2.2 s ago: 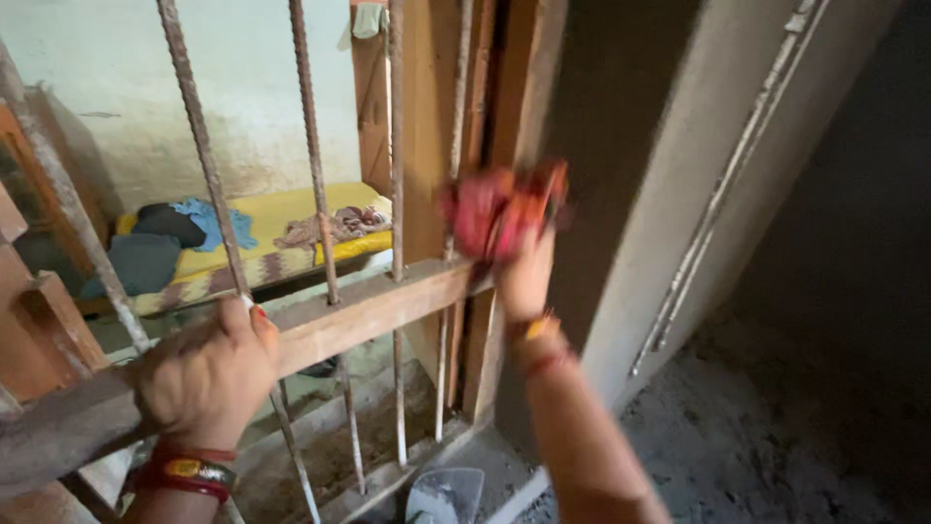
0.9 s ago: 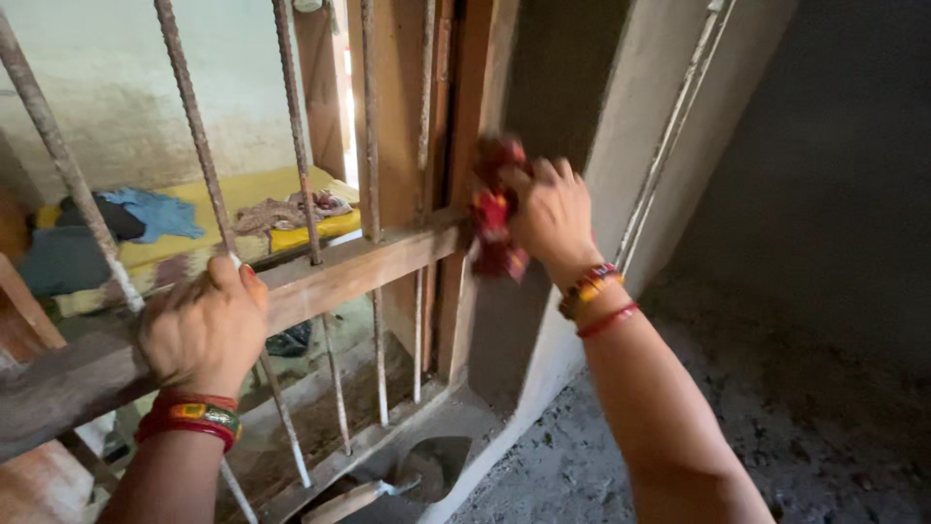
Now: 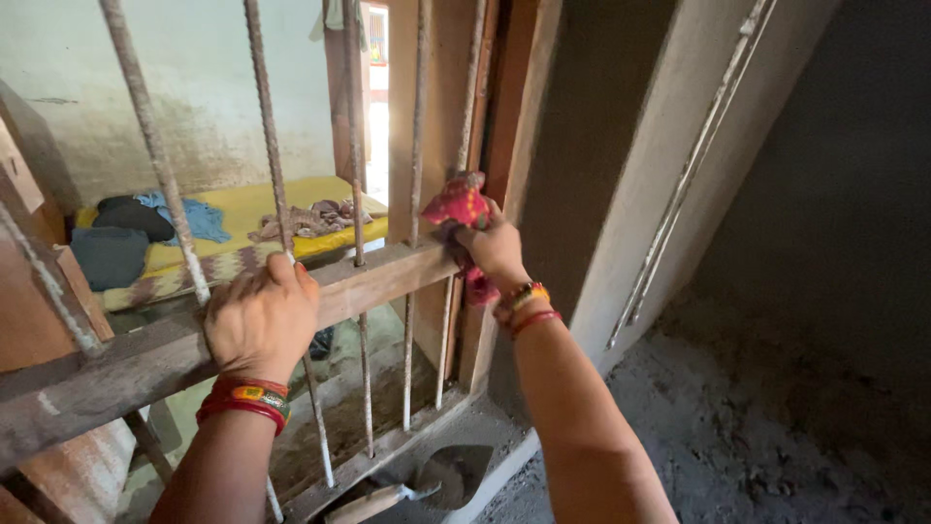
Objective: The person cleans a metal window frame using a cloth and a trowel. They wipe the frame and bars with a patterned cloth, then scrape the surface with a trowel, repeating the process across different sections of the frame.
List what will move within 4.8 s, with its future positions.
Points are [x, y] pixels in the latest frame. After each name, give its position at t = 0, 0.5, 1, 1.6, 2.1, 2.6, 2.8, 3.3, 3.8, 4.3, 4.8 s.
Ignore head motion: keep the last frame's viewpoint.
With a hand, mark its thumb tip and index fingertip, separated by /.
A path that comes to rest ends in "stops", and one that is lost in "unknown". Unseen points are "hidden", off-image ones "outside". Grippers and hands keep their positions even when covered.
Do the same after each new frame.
red patterned cloth: [461, 226] [454, 256] [432, 288] [400, 298] [477, 339] [512, 280] [518, 280] [492, 428] [470, 404] [464, 441] [464, 441]
metal trowel with wooden handle: [417, 489] [417, 489] [417, 489] [417, 489] [417, 489] [417, 489] [417, 489] [417, 489] [417, 489] [422, 494] [445, 515]
left hand: [295, 264]/[279, 284] [296, 264]/[280, 281] [300, 260]/[284, 278] [296, 260]/[281, 281] [295, 263]/[279, 280] [282, 279]/[259, 290] [275, 279]/[263, 290] [270, 281]/[260, 290] [290, 255]/[271, 278] [303, 264]/[282, 278] [302, 265]/[277, 278]
right hand: [460, 233]/[474, 202] [457, 278]/[461, 234] [472, 273]/[459, 259] [427, 302]/[427, 278] [486, 349]/[494, 327] [508, 316]/[515, 284] [521, 295]/[514, 275] [516, 418]/[512, 397] [485, 421]/[501, 387] outside/[353, 505] outside/[467, 491]

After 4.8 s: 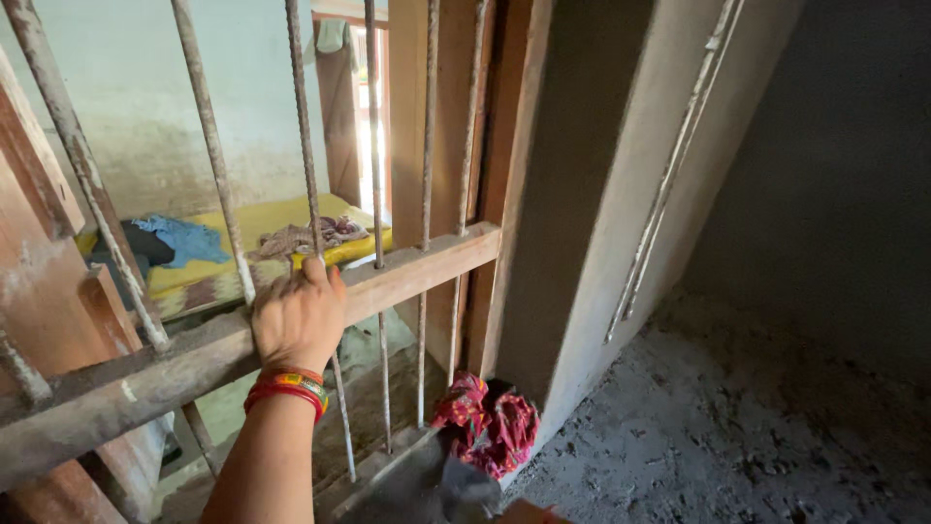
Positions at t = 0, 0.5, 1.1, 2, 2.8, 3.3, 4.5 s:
metal trowel with wooden handle: [473, 498] [553, 264] [501, 206] [479, 230] [470, 229] [458, 227] outside
left hand: [337, 273]/[315, 285] [342, 277]/[315, 285] [343, 275]/[317, 284] [343, 275]/[317, 283] [345, 277]/[322, 284] [347, 279]/[323, 284] [317, 288]/[305, 289]
right hand: [489, 516]/[488, 482] [558, 336]/[568, 296] [500, 252]/[498, 236] [495, 254]/[493, 231] [472, 271]/[471, 255] [468, 271]/[463, 244] [468, 439]/[490, 395]

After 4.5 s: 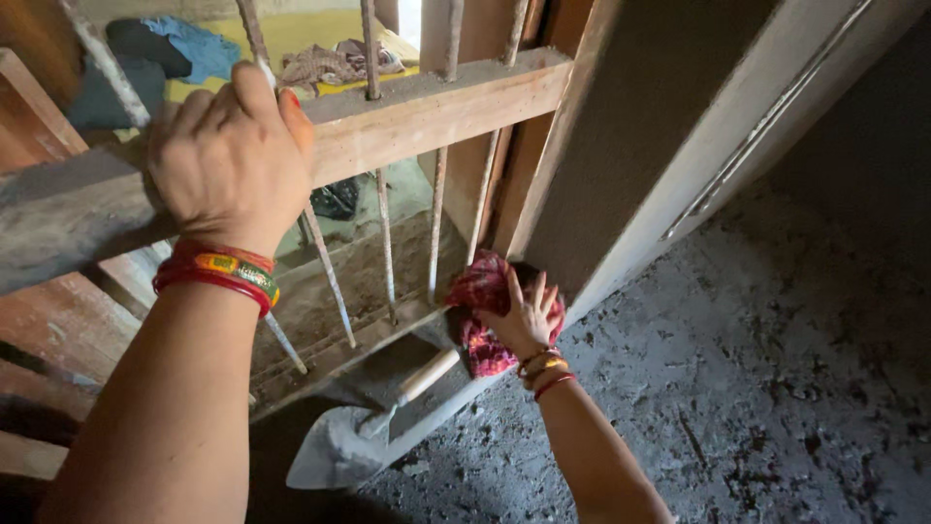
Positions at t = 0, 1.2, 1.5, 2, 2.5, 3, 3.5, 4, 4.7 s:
red patterned cloth: [495, 306] [531, 242] outside [515, 93] [422, 51] [506, 247] [524, 71] [561, 139] [514, 221]
left hand: [275, 116]/[254, 115] [283, 107]/[254, 118] [289, 104]/[259, 119] [279, 104]/[250, 115] [281, 104]/[251, 114] [275, 105]/[244, 115] [285, 110]/[255, 116] [275, 101]/[242, 113] [255, 118]/[240, 128]
right hand: [476, 325]/[507, 282] [568, 172]/[542, 138] [573, 25]/outside [511, 124]/[509, 94] [445, 76]/outside [532, 216]/[499, 175] [508, 86]/[528, 84] [579, 109]/[571, 53] [492, 249]/[508, 219]

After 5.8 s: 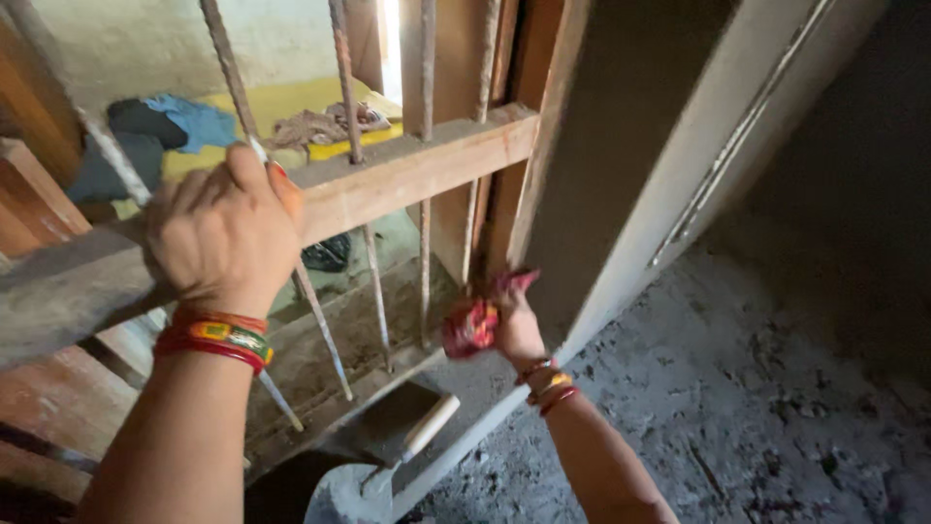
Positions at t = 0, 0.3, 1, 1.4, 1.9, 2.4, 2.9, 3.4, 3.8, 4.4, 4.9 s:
red patterned cloth: [480, 317] [480, 238] [512, 316] [483, 317] [482, 349] [474, 330] [532, 318] [412, 385] [512, 317] [513, 317] [446, 342]
metal trowel with wooden handle: [380, 479] [380, 479] [380, 479] [380, 479] [380, 479] [380, 479] [390, 441] [333, 479] [337, 486] [324, 479] [338, 477]
left hand: [267, 173]/[248, 186] [261, 179]/[248, 184] [262, 189]/[243, 197] [247, 195]/[240, 198] [236, 191]/[221, 183] [294, 200]/[250, 165] [396, 452]/[381, 430] [369, 501]/[336, 463] [358, 504]/[337, 462] [356, 471]/[346, 449] [357, 470]/[355, 463]
right hand: [492, 319]/[492, 299] [493, 257]/[488, 232] [516, 325]/[530, 298] [460, 351]/[467, 333] [485, 350]/[489, 329] [454, 373]/[468, 347] [515, 350]/[534, 324] [415, 440]/[414, 412] [509, 343]/[511, 318] [503, 340]/[506, 312] [473, 358]/[476, 352]

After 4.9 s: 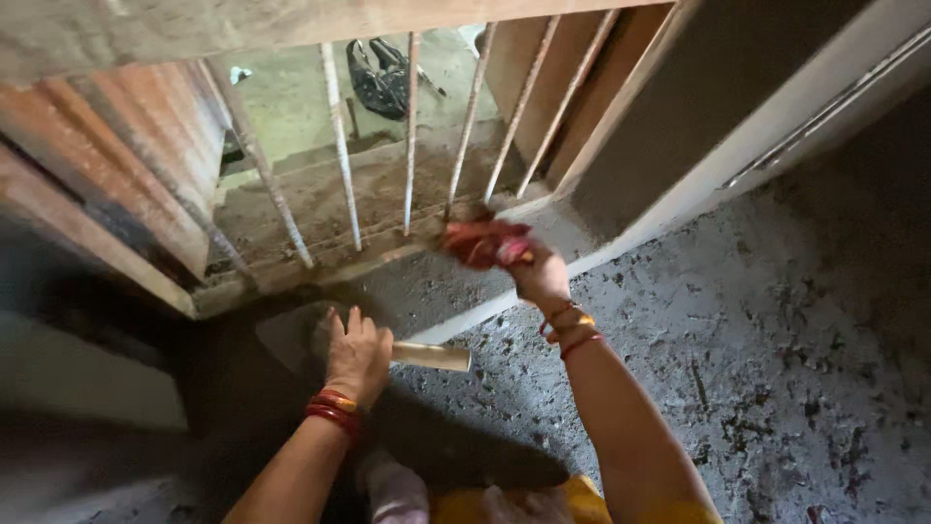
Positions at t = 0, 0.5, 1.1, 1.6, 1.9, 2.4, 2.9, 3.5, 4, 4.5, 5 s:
red patterned cloth: [484, 243] [337, 320] [167, 366] [354, 292] [119, 446] [240, 335] [297, 325] [57, 473] [105, 498] [568, 275] [510, 316]
metal trowel with wooden handle: [361, 346] [305, 322] [281, 301] [272, 296] [273, 298] [261, 292] [216, 287] [230, 284] [274, 292] [406, 336] [453, 334]
left hand: [379, 344]/[377, 337] [338, 333]/[340, 332] [310, 294]/[286, 282] [299, 294]/[269, 283] [295, 291]/[268, 282] [289, 287]/[260, 272] [250, 280]/[236, 269] [270, 279]/[266, 275] [303, 289]/[295, 286] [424, 341]/[436, 332] [459, 354]/[467, 346]
right hand: [509, 265]/[512, 260] [416, 304]/[416, 287] [375, 323]/[375, 312] [399, 306]/[423, 272] [308, 377]/[310, 338] [356, 313]/[358, 292] [420, 299]/[414, 286] [382, 332]/[365, 341] [359, 395]/[350, 380] [602, 273]/[601, 267] [569, 303]/[570, 278]

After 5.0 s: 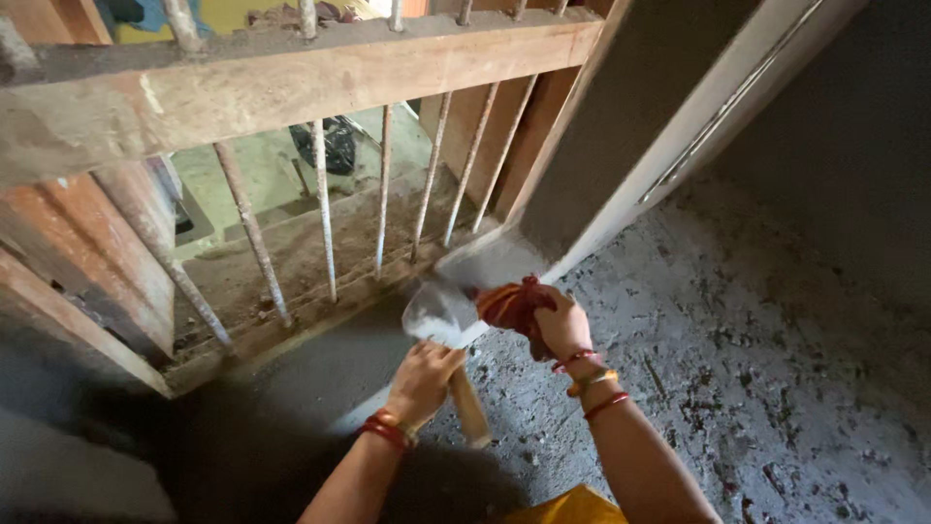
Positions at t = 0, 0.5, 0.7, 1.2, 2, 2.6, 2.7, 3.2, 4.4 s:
red patterned cloth: [516, 309] [501, 215] [467, 228] [508, 329] stops
metal trowel with wooden handle: [447, 349] [407, 348] [403, 350] [420, 347] [493, 291] [479, 287] [477, 289] [460, 291] [494, 283]
left hand: [454, 368]/[461, 359] [392, 373]/[403, 349] [390, 377]/[401, 347] [411, 372]/[415, 351] [407, 406]/[392, 347] stops
right hand: [543, 306]/[540, 284] [496, 246]/[498, 222] [452, 270]/[452, 248] [437, 382]/[444, 411] [522, 339]/[504, 302] [496, 346]/[485, 303] [490, 346]/[481, 305] [460, 357]/[454, 322] [501, 331]/[492, 297]

